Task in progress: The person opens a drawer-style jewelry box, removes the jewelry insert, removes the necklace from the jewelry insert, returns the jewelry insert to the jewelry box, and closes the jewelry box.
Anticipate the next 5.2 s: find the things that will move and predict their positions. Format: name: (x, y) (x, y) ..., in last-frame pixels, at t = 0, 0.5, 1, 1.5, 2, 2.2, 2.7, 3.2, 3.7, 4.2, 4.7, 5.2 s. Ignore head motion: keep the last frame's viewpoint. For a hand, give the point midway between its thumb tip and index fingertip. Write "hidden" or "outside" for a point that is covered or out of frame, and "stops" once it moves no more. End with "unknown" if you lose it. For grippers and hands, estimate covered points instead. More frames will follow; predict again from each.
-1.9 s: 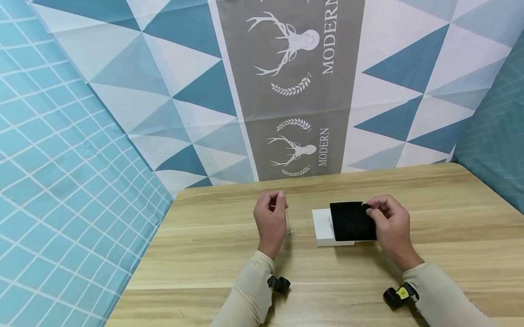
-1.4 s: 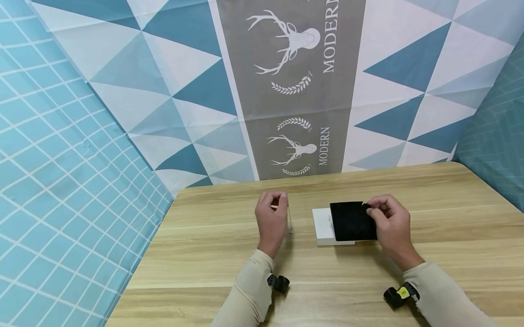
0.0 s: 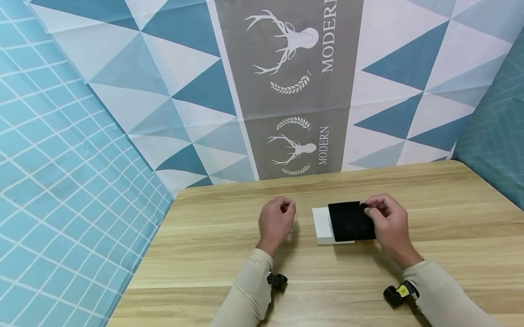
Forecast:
black velvet jewelry insert: (353, 221) (352, 221) (352, 221) (352, 222) (352, 222) (352, 222) (352, 221) (352, 222) (355, 219) (366, 213) (370, 212) (371, 212)
left hand: (290, 206) (286, 207) (286, 207) (286, 207) (284, 210) (285, 212) (286, 216) (289, 217) (293, 218) (295, 219) (300, 222) (300, 222)
right hand: (365, 207) (363, 207) (363, 207) (364, 207) (363, 207) (364, 207) (364, 207) (364, 207) (367, 205) (380, 201) (384, 199) (385, 199)

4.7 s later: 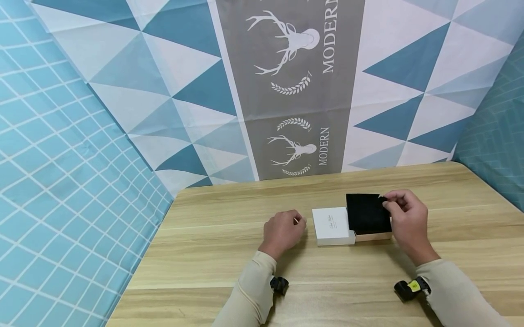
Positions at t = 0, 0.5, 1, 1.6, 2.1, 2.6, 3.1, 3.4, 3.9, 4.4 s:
left hand: (300, 223) (301, 223) (309, 225) (314, 228) stops

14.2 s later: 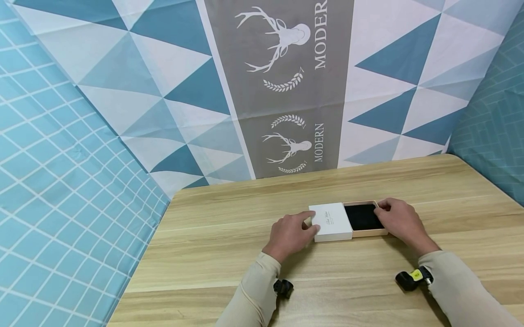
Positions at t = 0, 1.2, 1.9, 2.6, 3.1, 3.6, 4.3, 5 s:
right hand: (375, 208) (374, 210) (372, 209) (370, 209) (369, 209) (368, 210) (364, 210) (363, 210)

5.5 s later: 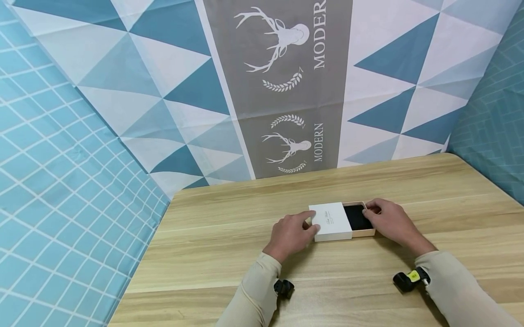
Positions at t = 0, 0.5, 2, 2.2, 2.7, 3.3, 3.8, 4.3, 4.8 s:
peach jewelry box drawer: (363, 233) (363, 233) (357, 233) (357, 233) (356, 234) stops
right hand: (361, 210) (360, 210) (352, 213) (352, 213) (349, 215) (347, 215) stops

